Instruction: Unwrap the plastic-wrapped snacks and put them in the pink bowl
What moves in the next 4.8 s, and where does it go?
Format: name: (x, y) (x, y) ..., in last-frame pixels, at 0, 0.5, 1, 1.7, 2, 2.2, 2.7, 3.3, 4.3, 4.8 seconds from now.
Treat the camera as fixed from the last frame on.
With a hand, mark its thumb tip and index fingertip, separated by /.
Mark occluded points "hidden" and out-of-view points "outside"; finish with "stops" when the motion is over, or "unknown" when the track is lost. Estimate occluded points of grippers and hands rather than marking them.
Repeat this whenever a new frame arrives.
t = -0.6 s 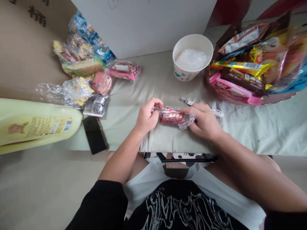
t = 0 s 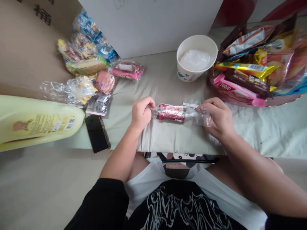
clear plastic wrap: (179, 112) (179, 112) (186, 110) (175, 136) (171, 134) (174, 131) (169, 133) (161, 142) (169, 125) (169, 126)
red snack packet: (171, 112) (172, 113) (171, 108) (172, 123) (174, 116) (172, 114) (168, 117) (164, 129) outside outside
dark brown snack packet: hidden hidden (175, 116) (169, 118) (170, 120) (171, 121) (173, 124) hidden outside outside
left hand: (148, 110)/(154, 110) (163, 108)/(163, 109) (164, 124)/(165, 129) (171, 134)/(165, 140) (175, 131)/(173, 120) (171, 123)/(171, 118) (156, 107)/(156, 112) (164, 119)/(160, 127) (169, 112)/(164, 117) (165, 113)/(162, 119)
right hand: (201, 113)/(197, 114) (190, 116)/(187, 109) (193, 119)/(193, 121) (183, 129)/(191, 135) (186, 123)/(182, 123) (188, 122)/(184, 121) (178, 131)/(174, 128) (172, 134)/(167, 120) outside outside

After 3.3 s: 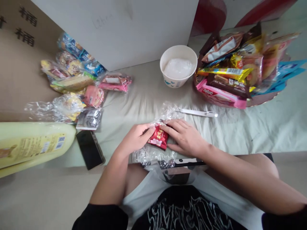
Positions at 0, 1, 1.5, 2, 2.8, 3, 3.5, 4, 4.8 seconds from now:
clear plastic wrap: (156, 152) (162, 133) (163, 134) (164, 135) (166, 134) (166, 134) (165, 136) (165, 136) (161, 145)
red snack packet: (159, 137) outside (306, 65) (277, 64) stops
dark brown snack packet: hidden outside (294, 82) (270, 82) (244, 81) (256, 81) stops
left hand: (156, 128)/(153, 136) (160, 121)/(157, 125) (157, 122)/(155, 127) (154, 123)/(155, 127) (155, 124)/(155, 127) (156, 124)/(155, 128) (155, 124)/(156, 128) (156, 124)/(156, 129) (153, 136)/(158, 125)
right hand: (167, 142)/(160, 128) outside (306, 84)/outside unknown

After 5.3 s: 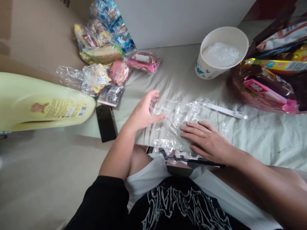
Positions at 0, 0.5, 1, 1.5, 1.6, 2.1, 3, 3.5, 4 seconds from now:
clear plastic wrap: (174, 127) (169, 131) (170, 139) (175, 125) (176, 120) (176, 122) (175, 123) (176, 121) (173, 118)
left hand: (160, 108)/(157, 93) (127, 96)/(127, 94) (178, 117)/(185, 112) (182, 94)/(178, 95) (178, 85)/(172, 92) (192, 95)/(189, 89) (181, 90)/(185, 84) (178, 81)/(169, 79) (160, 73)/(163, 75)

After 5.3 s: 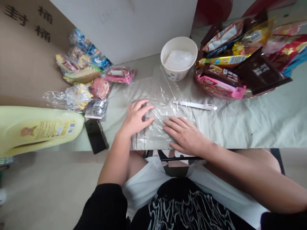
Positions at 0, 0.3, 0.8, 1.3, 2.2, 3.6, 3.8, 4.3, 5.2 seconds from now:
clear plastic wrap: (159, 112) (161, 111) (157, 107) (154, 106) (170, 108) (166, 111) (165, 113) (163, 114) (165, 111)
left hand: (152, 118)/(155, 109) (148, 117)/(149, 107) (120, 107)/(121, 106) (147, 129)/(152, 124) (153, 152)/(153, 123) (134, 111)/(131, 114) (131, 109)/(130, 111) (129, 114)/(129, 113) (133, 107)/(133, 107)
right hand: (169, 143)/(162, 128) (187, 133)/(178, 126) (190, 116)/(188, 119) (184, 123)/(193, 113) (198, 104)/(201, 105) unknown

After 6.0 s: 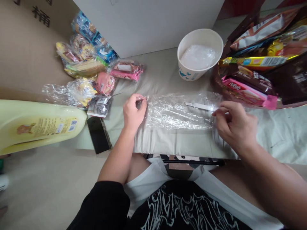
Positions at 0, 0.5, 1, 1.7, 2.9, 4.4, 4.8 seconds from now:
clear plastic wrap: (180, 112) (181, 113) (182, 114) (185, 115) (164, 141) (181, 117) (182, 115)
left hand: (144, 101)/(144, 99) (147, 103)/(146, 96) (150, 104)/(150, 98) (153, 105)/(151, 98) (141, 130)/(144, 127) (173, 119)/(169, 105) (164, 117)/(165, 109)
right hand: (218, 113)/(217, 106) (213, 114)/(221, 99) (211, 114)/(216, 101) (219, 111)/(221, 103) unknown

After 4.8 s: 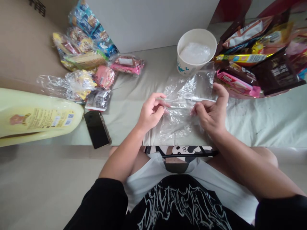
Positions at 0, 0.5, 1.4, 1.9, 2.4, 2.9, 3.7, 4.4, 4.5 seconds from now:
clear plastic wrap: (181, 105) (181, 107) (172, 116) (176, 112) (177, 105) (176, 105) (182, 116) (179, 110) (179, 110)
left hand: (165, 107)/(166, 100) (168, 111)/(172, 102) (163, 99)/(161, 98) (169, 109)/(168, 101) (170, 105)/(168, 100) (167, 101)/(165, 99) (167, 109)/(160, 110) (169, 109)/(165, 106) (169, 109)/(165, 104)
right hand: (195, 105)/(206, 86) (191, 110)/(187, 101) (183, 115)/(187, 98) (187, 112)/(190, 110) (182, 116)/(183, 107) (183, 115)/(184, 106) (195, 108)/(193, 112) (186, 111)/(189, 100) (186, 111)/(189, 100)

